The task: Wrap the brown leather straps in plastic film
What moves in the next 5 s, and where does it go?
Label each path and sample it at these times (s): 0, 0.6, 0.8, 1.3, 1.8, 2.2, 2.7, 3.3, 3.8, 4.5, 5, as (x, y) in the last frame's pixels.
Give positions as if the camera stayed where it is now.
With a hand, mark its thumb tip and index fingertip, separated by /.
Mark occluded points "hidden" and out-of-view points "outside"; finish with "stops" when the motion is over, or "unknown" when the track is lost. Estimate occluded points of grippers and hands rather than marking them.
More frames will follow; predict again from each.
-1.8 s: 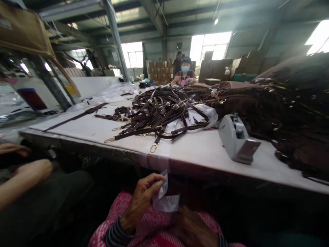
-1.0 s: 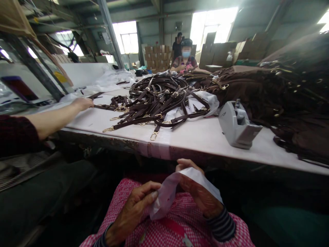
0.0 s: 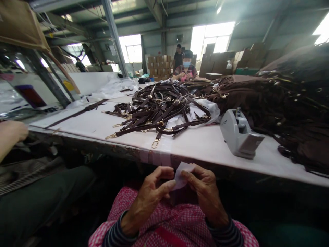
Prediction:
translucent plastic sleeve: (182, 176) (177, 181) (175, 181) (169, 177) (167, 177) (166, 178) (164, 183) (158, 175) (152, 158) (178, 188) (177, 206)
brown leather strap with gold clasps: hidden hidden hidden hidden hidden hidden hidden (153, 125) (159, 132) (191, 149) (174, 146)
left hand: (174, 183)/(175, 176) (181, 186)/(174, 193) (179, 186)/(176, 195) (180, 188)/(173, 186) (174, 183)/(174, 197) (170, 187)/(173, 197) (172, 190)/(165, 191) (154, 170)/(156, 179) (143, 153)/(147, 155) (174, 179)/(175, 189) (180, 193)/(189, 201)
right hand: (182, 172)/(185, 180) (178, 175)/(178, 182) (176, 175)/(177, 184) (170, 173)/(178, 182) (166, 179)/(165, 177) (164, 178)/(165, 186) (160, 182)/(171, 188) (154, 126)/(152, 124) (163, 132)/(161, 132) (198, 159)/(193, 154) (173, 175)/(172, 182)

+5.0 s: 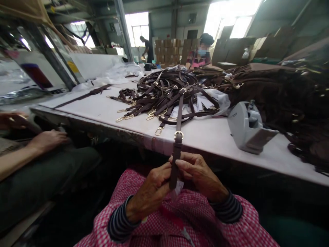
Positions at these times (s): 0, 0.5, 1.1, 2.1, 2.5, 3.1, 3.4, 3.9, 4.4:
translucent plastic sleeve: (177, 190) (164, 181) (164, 178) (168, 172) (170, 169) (174, 171) (173, 177) (179, 168) (182, 155)
brown leather strap with gold clasps: (179, 134) (196, 109) (204, 94) (207, 97) (208, 97) (214, 99) (221, 98) (223, 95) (222, 94)
left hand: (182, 178)/(189, 186) (167, 177)/(165, 186) (166, 174)/(165, 184) (169, 170)/(169, 178) (173, 171)/(171, 176) (181, 173)/(177, 176) (184, 175)/(179, 177) (189, 179)/(181, 170) (194, 163)/(189, 152)
right hand: (176, 162)/(175, 168) (183, 130)/(184, 130) (187, 116)/(185, 120) (188, 120)/(188, 123) (190, 119)/(189, 121) (200, 118)/(199, 121) (209, 115)/(208, 118) stops

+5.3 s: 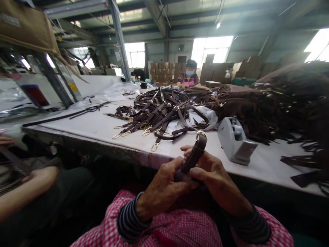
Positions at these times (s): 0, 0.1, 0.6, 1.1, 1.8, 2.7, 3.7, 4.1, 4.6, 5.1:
translucent plastic sleeve: (183, 178) (181, 179) (181, 178) (179, 171) (182, 192) (182, 184) (185, 181) (212, 159) (169, 180) (177, 193)
brown leather strap with gold clasps: (200, 140) (197, 146) (197, 146) (195, 143) (217, 158) (199, 149) (208, 147) (268, 116) (185, 127) (177, 132)
left hand: (199, 186)/(195, 173) (197, 188)/(192, 177) (199, 192)/(188, 175) (199, 179)/(186, 155) (195, 216)/(183, 207) (202, 200)/(191, 199) (209, 195)/(195, 176) (265, 189)/(236, 146) (208, 135)/(194, 146) (190, 143)/(187, 152)
right hand: (190, 168)/(184, 151) (196, 159)/(187, 150) (195, 165)/(189, 164) (189, 168)/(186, 166) (209, 194)/(207, 189) (199, 164)/(196, 164) (200, 167)/(198, 167) (245, 140)/(240, 138) (178, 169)/(175, 155) (177, 200)/(173, 204)

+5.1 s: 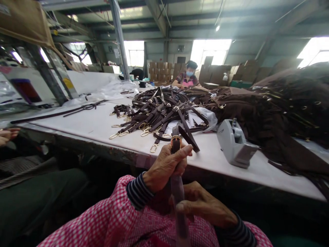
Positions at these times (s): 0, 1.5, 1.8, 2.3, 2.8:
translucent plastic sleeve: (179, 199) (178, 189) (178, 192) (180, 184) (183, 184)
brown leather strap with gold clasps: (179, 134) (208, 147) (209, 147) (214, 145) (216, 144)
left hand: (193, 146)/(189, 155) (189, 211)/(172, 209) (190, 219)/(174, 214) (190, 196)/(179, 199) (195, 199)/(182, 200)
right hand: (179, 206)/(174, 209) (198, 162)/(194, 161) (195, 171)/(192, 172) (196, 161)/(196, 161) (196, 165)/(196, 165)

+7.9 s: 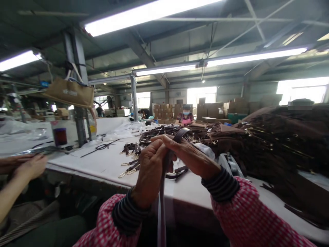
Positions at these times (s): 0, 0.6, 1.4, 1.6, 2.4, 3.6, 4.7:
translucent plastic sleeve: (162, 202) (160, 182) (169, 173) (172, 174) (178, 165) (204, 173) (201, 168)
brown leather strap with gold clasps: (171, 148) (169, 131) (171, 161) (174, 164) (179, 162) (204, 173) (199, 170)
left hand: (171, 142)/(173, 152) (169, 124)/(171, 132) (180, 104)/(184, 108) (181, 109)/(184, 112) (185, 79)/(190, 80) (168, 116)/(170, 122) (188, 199)/(192, 212)
right hand: (165, 134)/(155, 144) (183, 92)/(187, 94) (178, 98)/(183, 106) (183, 97)/(185, 102) (187, 59)/(193, 68) (186, 146)/(189, 159) (203, 172)/(195, 163)

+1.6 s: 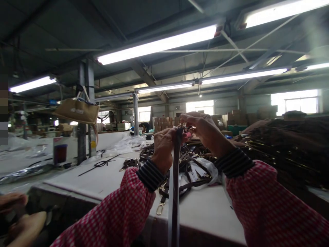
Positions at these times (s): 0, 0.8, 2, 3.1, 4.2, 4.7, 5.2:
translucent plastic sleeve: (174, 192) (179, 183) (206, 191) (203, 185) outside outside (184, 245)
brown leather strap with gold clasps: (175, 182) (180, 179) (206, 191) (201, 187) outside outside outside
left hand: (180, 127)/(183, 130) (182, 103)/(186, 105) (168, 134)/(171, 138) (191, 220)/(197, 236) outside outside (181, 232)/outside
right hand: (181, 117)/(183, 120) (183, 89)/(187, 95) (186, 162)/(190, 176) (205, 190)/(196, 180) outside (186, 232)/outside (185, 226)/(192, 244)

